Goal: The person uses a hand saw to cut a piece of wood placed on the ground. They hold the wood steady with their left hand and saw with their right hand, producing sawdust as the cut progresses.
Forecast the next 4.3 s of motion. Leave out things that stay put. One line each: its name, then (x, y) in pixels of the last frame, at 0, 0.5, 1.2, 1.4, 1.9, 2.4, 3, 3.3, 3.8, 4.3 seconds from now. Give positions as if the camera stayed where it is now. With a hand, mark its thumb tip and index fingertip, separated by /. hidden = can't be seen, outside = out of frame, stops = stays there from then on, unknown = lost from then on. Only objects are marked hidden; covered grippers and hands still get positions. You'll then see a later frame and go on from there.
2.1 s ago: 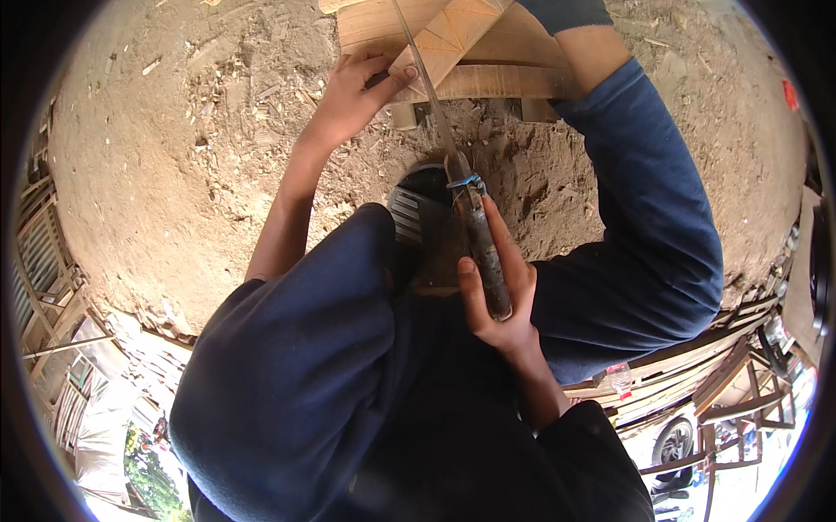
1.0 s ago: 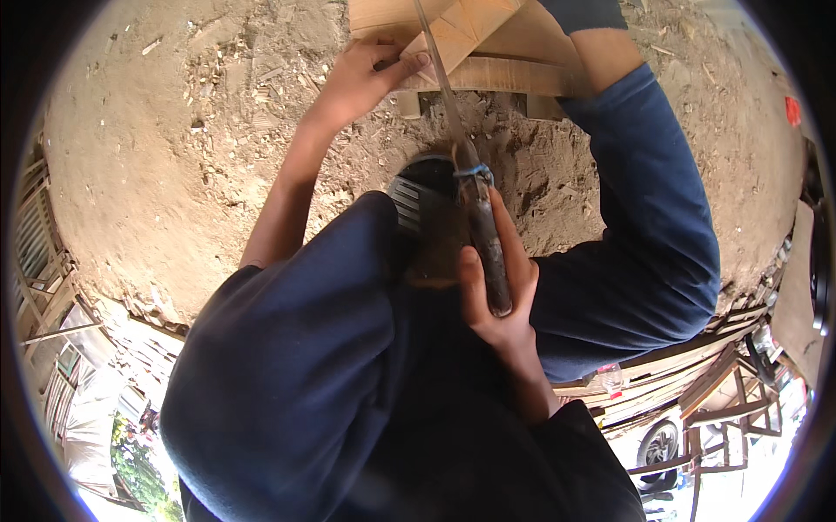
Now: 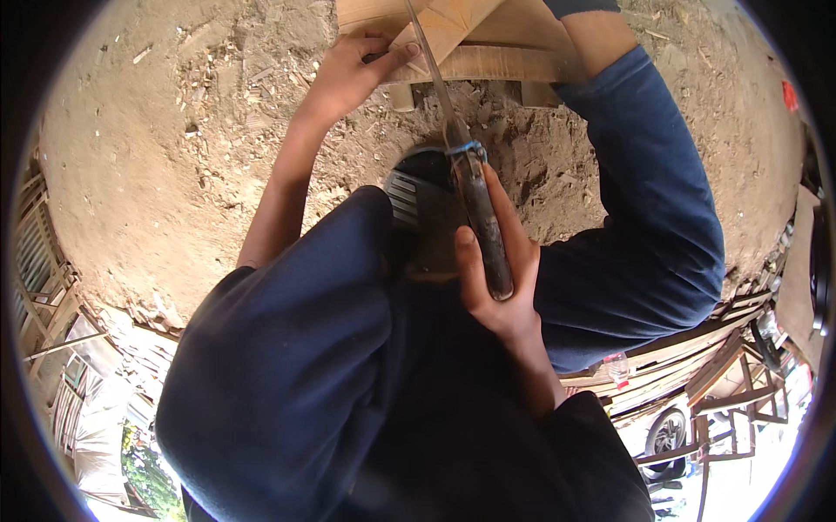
hand saw with blue-tied handle: (460, 138) (471, 167) (465, 164) (456, 138) (465, 163) (463, 145) (466, 164) (461, 147) (460, 152) (447, 124)
right hand: (465, 236)/(490, 172) (470, 251)/(499, 186) (464, 247)/(494, 183) (461, 233)/(490, 170) (468, 246)/(496, 182) (465, 230)/(493, 167) (462, 237)/(494, 174) (463, 237)/(491, 175) (460, 235)/(490, 174) (450, 223)/(482, 161)

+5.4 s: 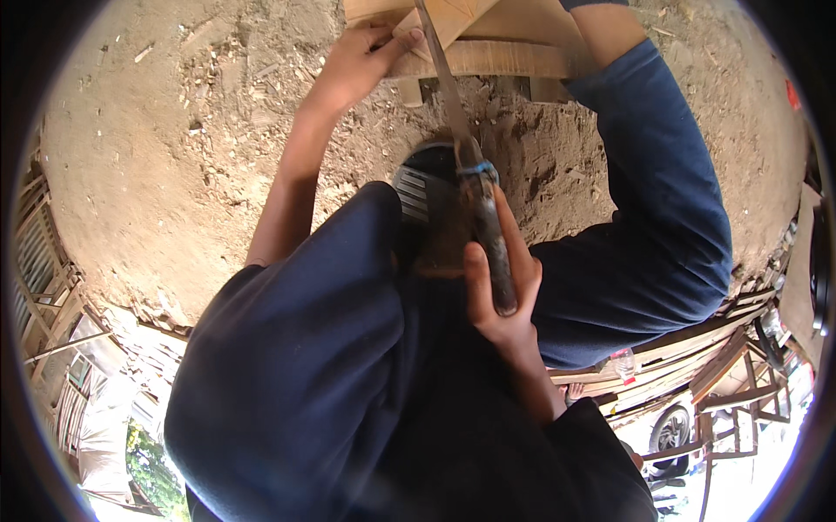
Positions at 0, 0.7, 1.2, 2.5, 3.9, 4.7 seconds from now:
hand saw with blue-tied handle: (472, 158) (470, 148) (477, 166) (473, 144) (471, 140) (482, 159)
left hand: (419, 35)/(404, 41) (419, 41)/(406, 48) (429, 62)/(409, 28) (443, 72)/(405, 24) stops
right hand: (468, 251)/(500, 190) (468, 241)/(498, 182) (474, 243)/(504, 183) (470, 228)/(501, 168) (471, 230)/(502, 169) (480, 233)/(509, 172)

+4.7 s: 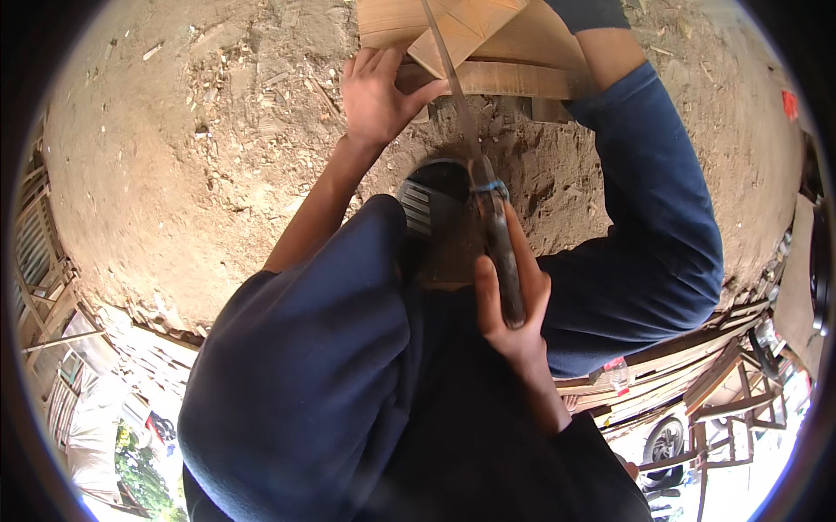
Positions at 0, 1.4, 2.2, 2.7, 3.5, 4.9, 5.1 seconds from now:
hand saw with blue-tied handle: (485, 176) (474, 162) (481, 182) (468, 135) (479, 165) (477, 146) (483, 160)
left hand: (448, 87)/(413, 42) (432, 59)/(408, 60) (429, 56)/(405, 59) (430, 54)/(403, 60) stops
right hand: (482, 247)/(510, 189) (474, 246)/(504, 190) (475, 254)/(505, 197) (466, 231)/(500, 170) (474, 246)/(505, 190) (473, 241)/(502, 186) (484, 240)/(509, 184)

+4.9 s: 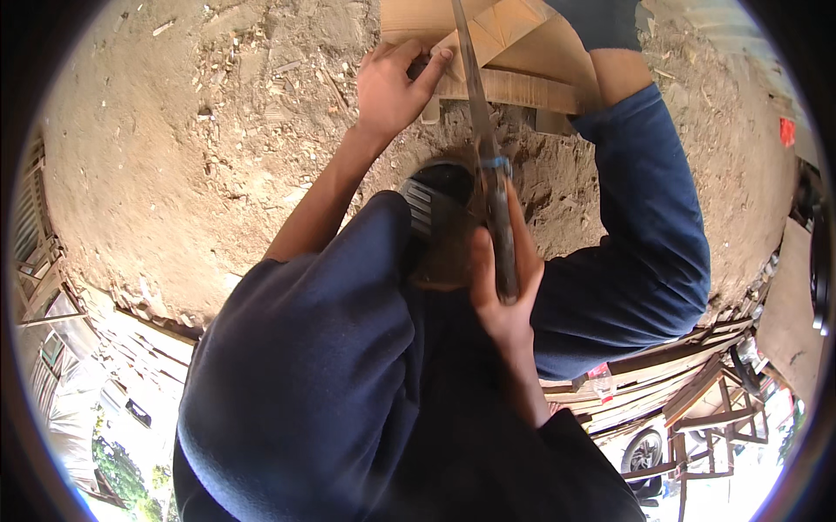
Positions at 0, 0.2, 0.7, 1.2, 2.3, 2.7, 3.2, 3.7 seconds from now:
hand saw with blue-tied handle: (490, 153) (494, 166) (492, 133) (500, 202) (506, 188) (496, 172) (485, 132) (496, 167)
left hand: (447, 57)/(424, 63) (447, 54)/(426, 60) (446, 55)/(423, 61) (448, 57)/(424, 63) (448, 56)/(426, 58) (446, 54)/(425, 60) (439, 53)/(419, 57) (413, 48)/(407, 54)
right hand: (479, 242)/(509, 193) (490, 243)/(516, 191) (489, 224)/(513, 177) (492, 267)/(521, 213) (498, 250)/(522, 200) (486, 240)/(517, 187) (478, 227)/(514, 170) (483, 250)/(518, 195)

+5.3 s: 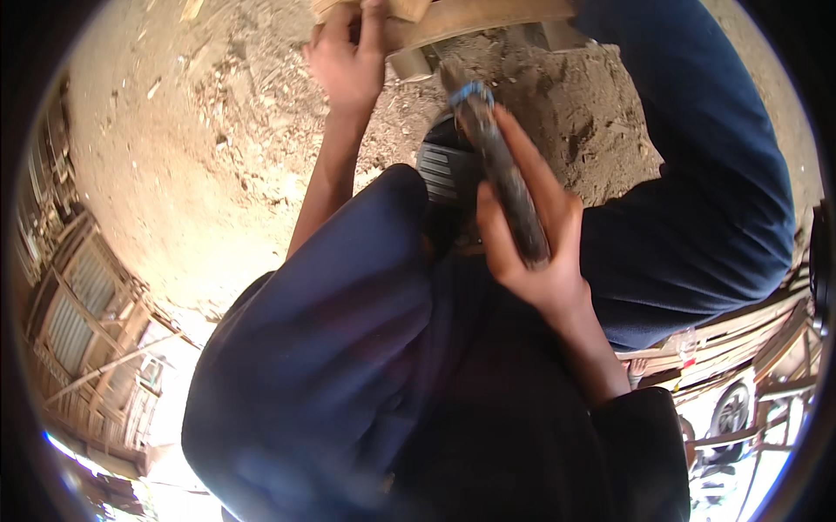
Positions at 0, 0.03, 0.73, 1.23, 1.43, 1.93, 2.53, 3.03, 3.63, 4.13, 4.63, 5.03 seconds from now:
hand saw with blue-tied handle: (462, 86) (458, 72) (488, 91) (470, 59) (455, 66) (504, 126) (489, 85) (463, 83) (484, 128) (461, 55) (483, 86) (487, 99)
left hand: (370, 6)/(364, 18) (375, 4)/(367, 15) outside/(370, 17) outside/(367, 18) outside/(368, 22) (393, 3)/(379, 19) (405, 1)/(381, 8) (444, 49)/(373, 13) (439, 47)/(369, 16) (440, 46)/(370, 14) stops
right hand: (496, 202)/(506, 122) (489, 192)/(501, 111) (503, 197)/(526, 129) (492, 165)/(510, 138) (465, 195)/(489, 187) (508, 219)/(513, 220) (502, 192)/(506, 199) (474, 192)/(484, 200) (495, 223)/(498, 227) (485, 161)/(490, 168) (494, 192)/(502, 203) (505, 205)/(516, 222)

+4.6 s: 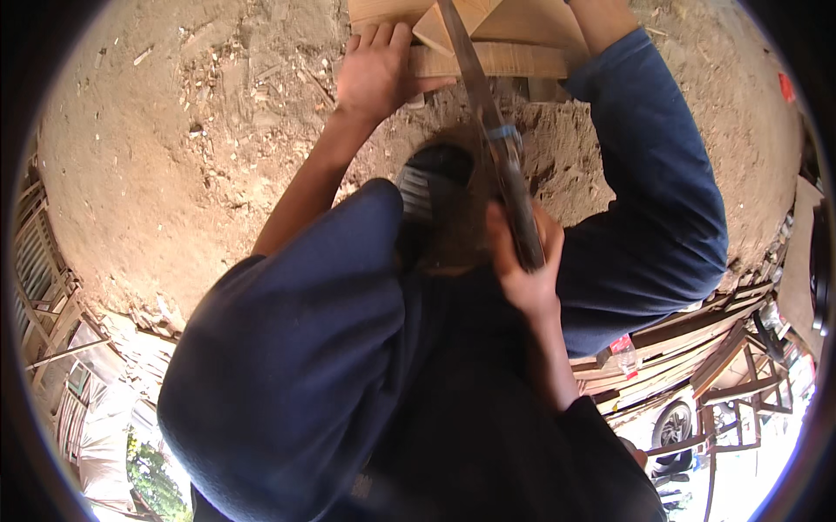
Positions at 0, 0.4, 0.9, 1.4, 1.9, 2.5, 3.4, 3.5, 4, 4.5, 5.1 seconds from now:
hand saw with blue-tied handle: (495, 125) (496, 136) (504, 156) (486, 104) (489, 84) (498, 151) (492, 160) (501, 171) (495, 132) (483, 116) (502, 148)
left hand: (446, 77)/(406, 31) (447, 82)/(401, 35) (447, 83)/(399, 35) (447, 84)/(399, 35) (447, 85)/(401, 35) (446, 85)/(398, 42) (450, 85)/(404, 40) (449, 84)/(403, 38) (470, 65)/(414, 20) (469, 66)/(412, 25) (459, 51)/(412, 13)
right hand: (489, 216)/(493, 226) (497, 228)/(504, 243) (502, 244)/(505, 246) (489, 198)/(493, 203) (494, 177)/(499, 191) (498, 234)/(502, 243) (488, 250)/(492, 256) (500, 255)/(506, 257) (497, 218)/(501, 222) (483, 207)/(489, 218) (506, 238)/(512, 244)

